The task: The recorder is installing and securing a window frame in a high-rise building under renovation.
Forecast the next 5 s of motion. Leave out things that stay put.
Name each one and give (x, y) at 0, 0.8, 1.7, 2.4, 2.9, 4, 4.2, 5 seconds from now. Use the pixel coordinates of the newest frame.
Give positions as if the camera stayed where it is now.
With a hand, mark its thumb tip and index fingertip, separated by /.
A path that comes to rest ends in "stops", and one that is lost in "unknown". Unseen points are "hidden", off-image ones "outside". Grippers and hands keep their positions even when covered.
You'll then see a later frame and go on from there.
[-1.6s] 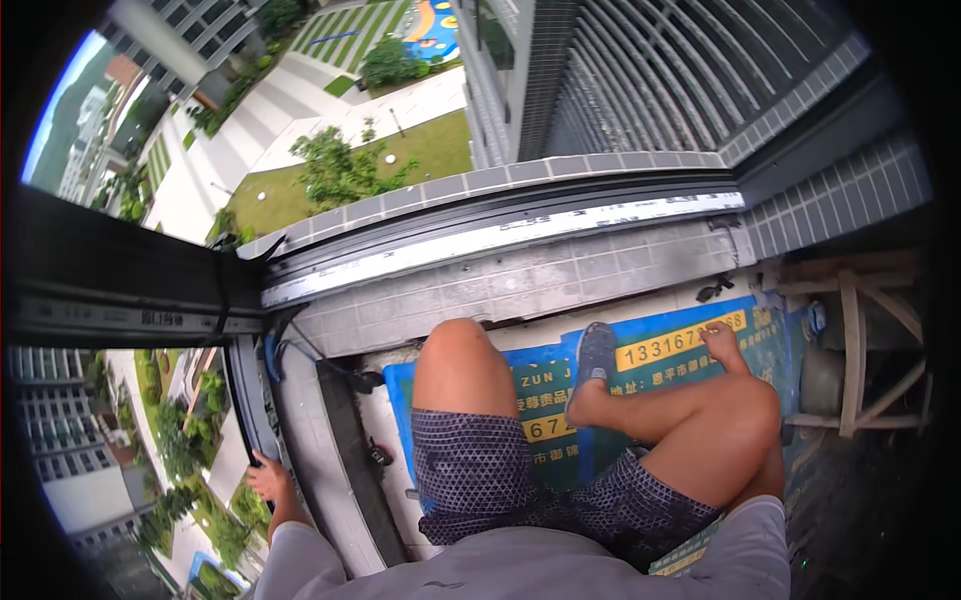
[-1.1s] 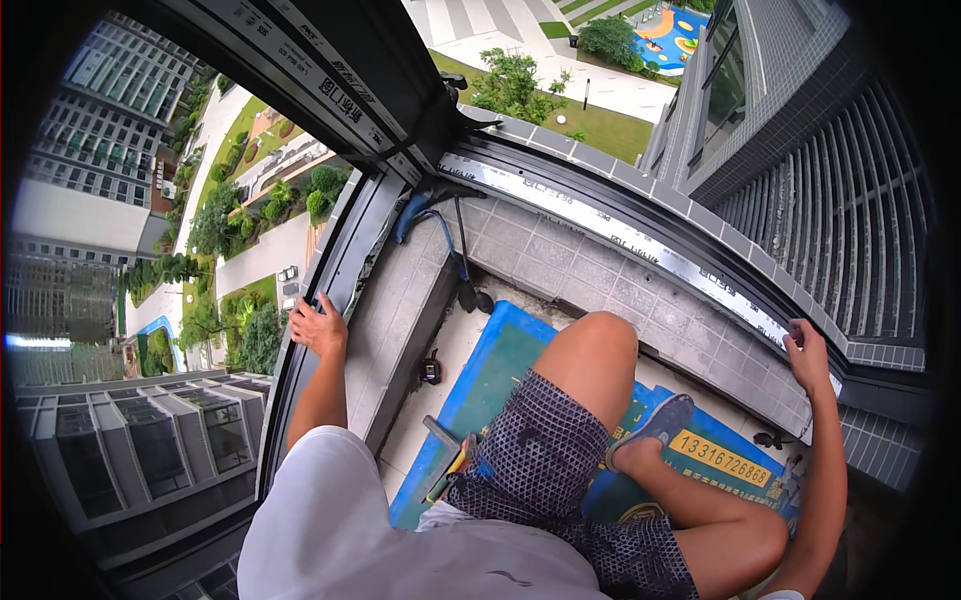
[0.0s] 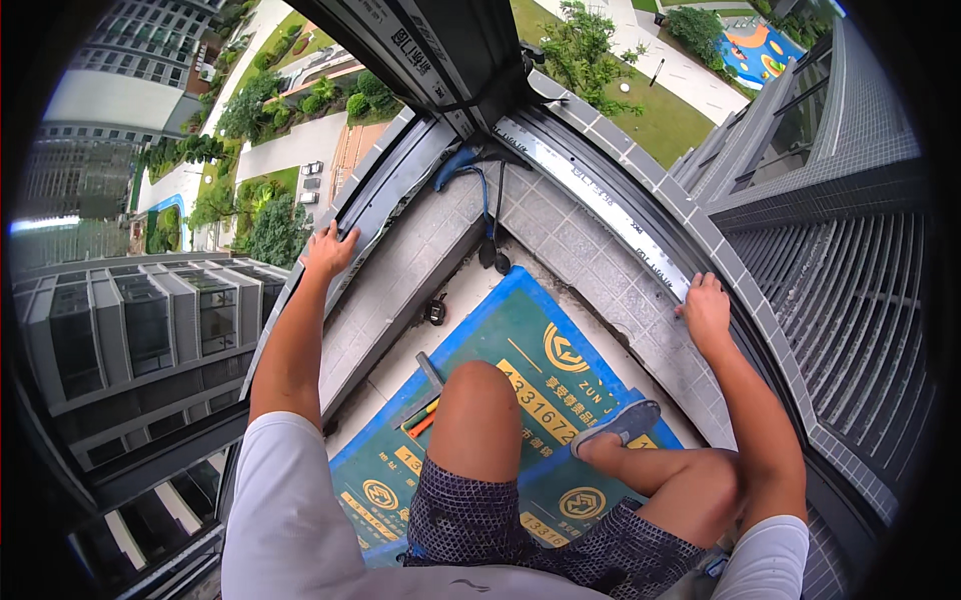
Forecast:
right hand: (674, 312)/(695, 275) outside outside (418, 586)/(453, 577) (439, 558)/(464, 557) (449, 599)/(467, 592) (461, 589)/(482, 583) outside/(508, 593)

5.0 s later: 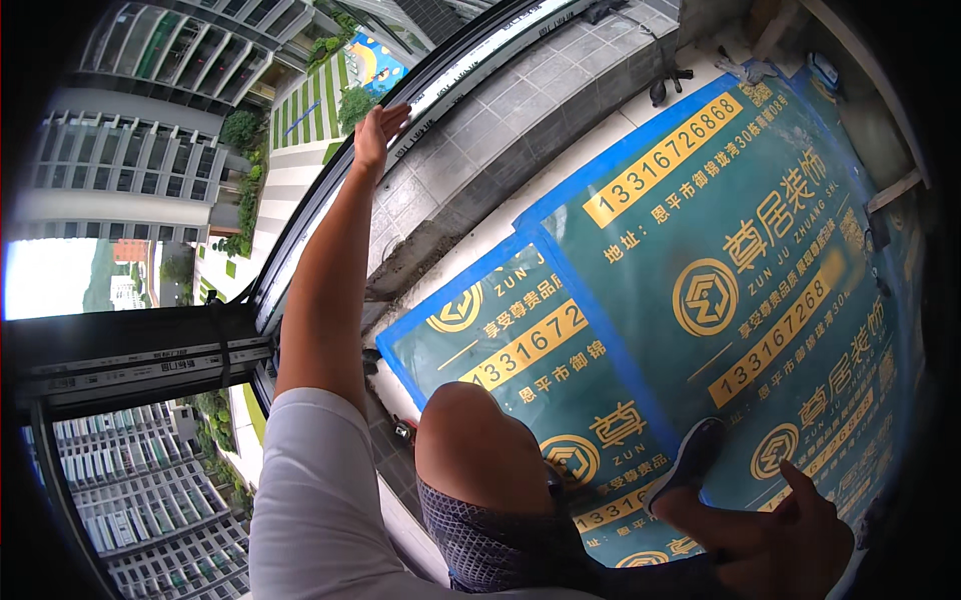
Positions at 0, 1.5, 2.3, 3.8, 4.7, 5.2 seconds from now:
left hand: (378, 107)/(407, 106) (388, 112)/(408, 111) (407, 108)/(403, 127) (431, 120)/(417, 116) (410, 102)/(408, 110) outside/(534, 2)
right hand: (768, 517)/(786, 472) (726, 522)/(743, 485) (669, 122)/(674, 125) (647, 103)/(655, 105) (648, 103)/(648, 105) (640, 107)/(647, 109)

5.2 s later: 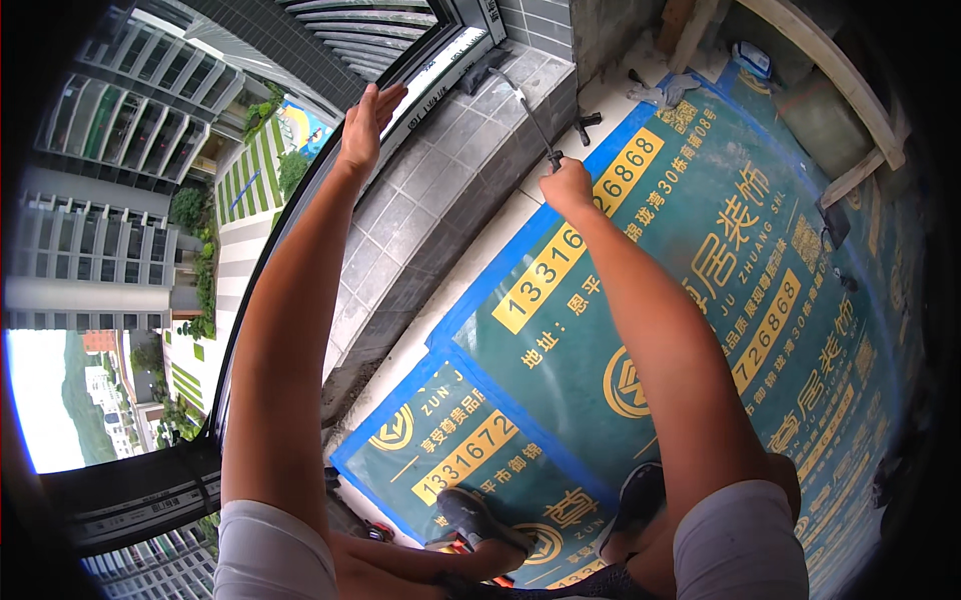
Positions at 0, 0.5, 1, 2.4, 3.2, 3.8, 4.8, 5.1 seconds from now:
black air wedge pump bulb with hose: (557, 165) (544, 166) (546, 174) (548, 146) (569, 141) stops
left hand: (367, 84)/(397, 87) (391, 59)/(422, 59) (394, 62)/(425, 63) (396, 64)/(427, 64) (414, 89)/(427, 94) (208, 426)/(229, 424) (209, 408)/(224, 404) (208, 404)/(224, 406)
right hand: (540, 176)/(549, 175) (520, 167)/(531, 176) (544, 146)/(534, 162) (516, 65)/(528, 73) (609, 378)/(634, 370) (634, 393)/(655, 388) (626, 427)/(651, 435) (637, 434)/(662, 428)

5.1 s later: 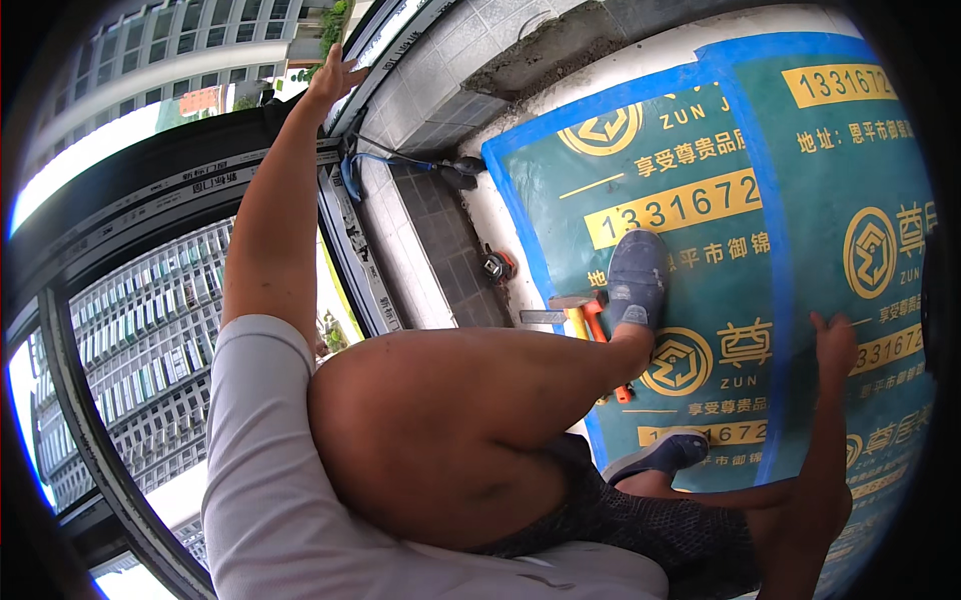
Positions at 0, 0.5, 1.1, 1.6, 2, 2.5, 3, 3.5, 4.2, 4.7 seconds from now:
left hand: (337, 42)/(355, 61) (350, 41)/(354, 57) (348, 80)/(331, 51) (364, 73)/(362, 47) outside unknown
right hand: (814, 315)/(832, 329) (816, 313)/(835, 324) (793, 304)/(812, 313) (796, 303)/(813, 315) (793, 302)/(809, 314) (792, 310)/(807, 321) (885, 425)/(887, 445) unknown

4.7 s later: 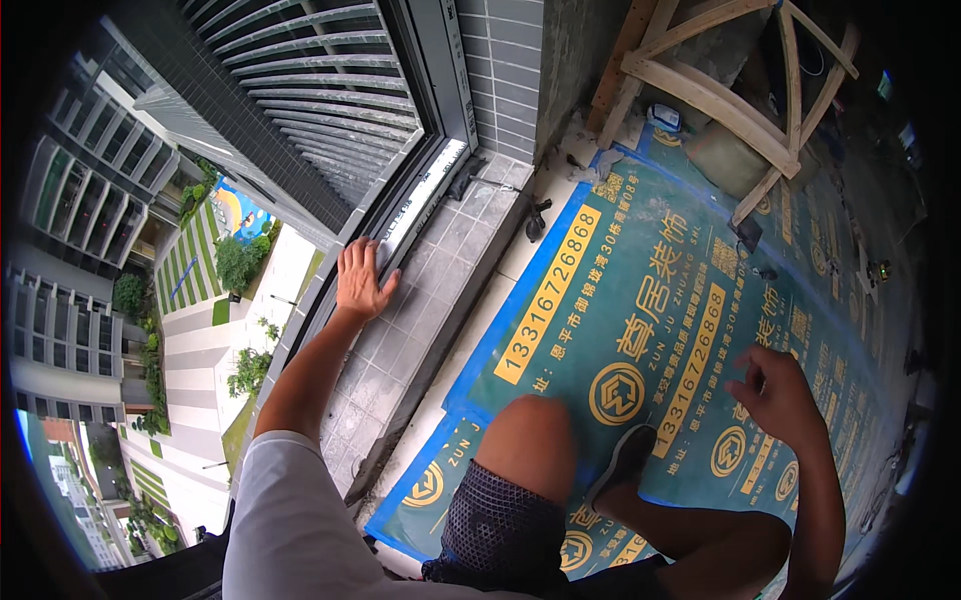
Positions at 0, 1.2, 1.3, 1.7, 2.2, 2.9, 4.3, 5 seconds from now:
black air wedge pump bulb with hose: (535, 226) (535, 226) (535, 226) (535, 226) (526, 217) (553, 263) (579, 245) (582, 246)
left hand: (397, 276)/(376, 246) (417, 298)/(406, 261) (414, 300)/(404, 263) (414, 300)/(405, 262) (409, 292)/(401, 255) (398, 214)/(386, 188) (490, 206)/(490, 201) (390, 181)/(383, 192)
right hand: (732, 391)/(742, 370) (446, 240)/(448, 203) (445, 241)/(446, 204) (440, 247)/(447, 205) (497, 200)/(505, 191) (534, 244)/(541, 252) (562, 206)/(561, 231) (568, 209)/(563, 230)

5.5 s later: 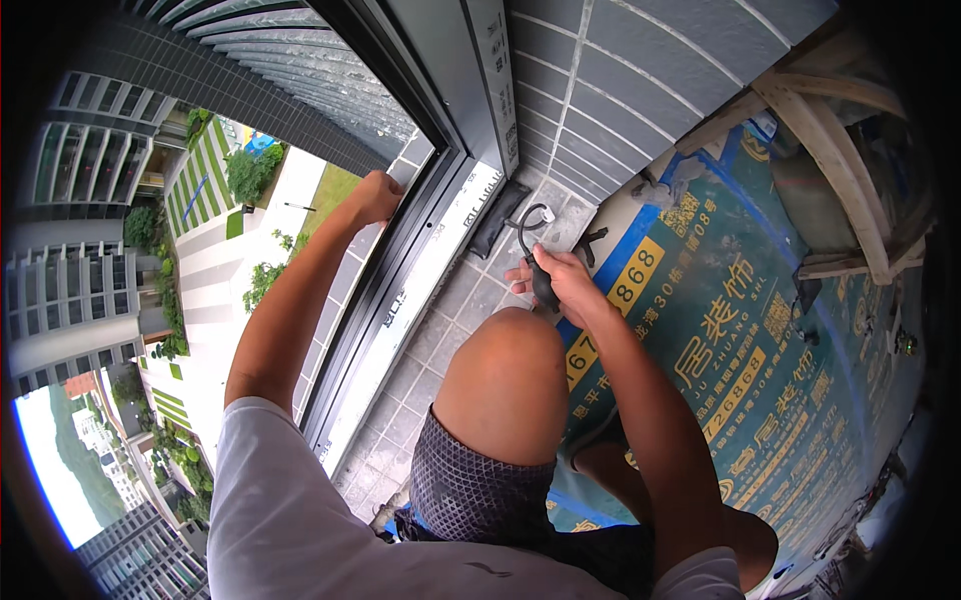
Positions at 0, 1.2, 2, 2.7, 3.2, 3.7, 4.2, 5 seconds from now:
black air wedge pump bulb with hose: (544, 286) (484, 275) (483, 278) (504, 289) (515, 229) (531, 257) (522, 263) (514, 251)
left hand: (408, 197)/(401, 205) (422, 176)/(418, 179) (392, 217)/(409, 190) (376, 230)/(394, 206) (383, 227)/(399, 204) (387, 225)/(402, 203) (389, 225)/(402, 206) (400, 206)/(418, 183)
right hand: (537, 244)/(520, 265) (507, 239)/(485, 245) (508, 240)/(481, 247) (520, 249)/(495, 259) (494, 221)/(506, 241) (514, 213)/(510, 238) (505, 215)/(503, 241) (500, 201)/(501, 224)

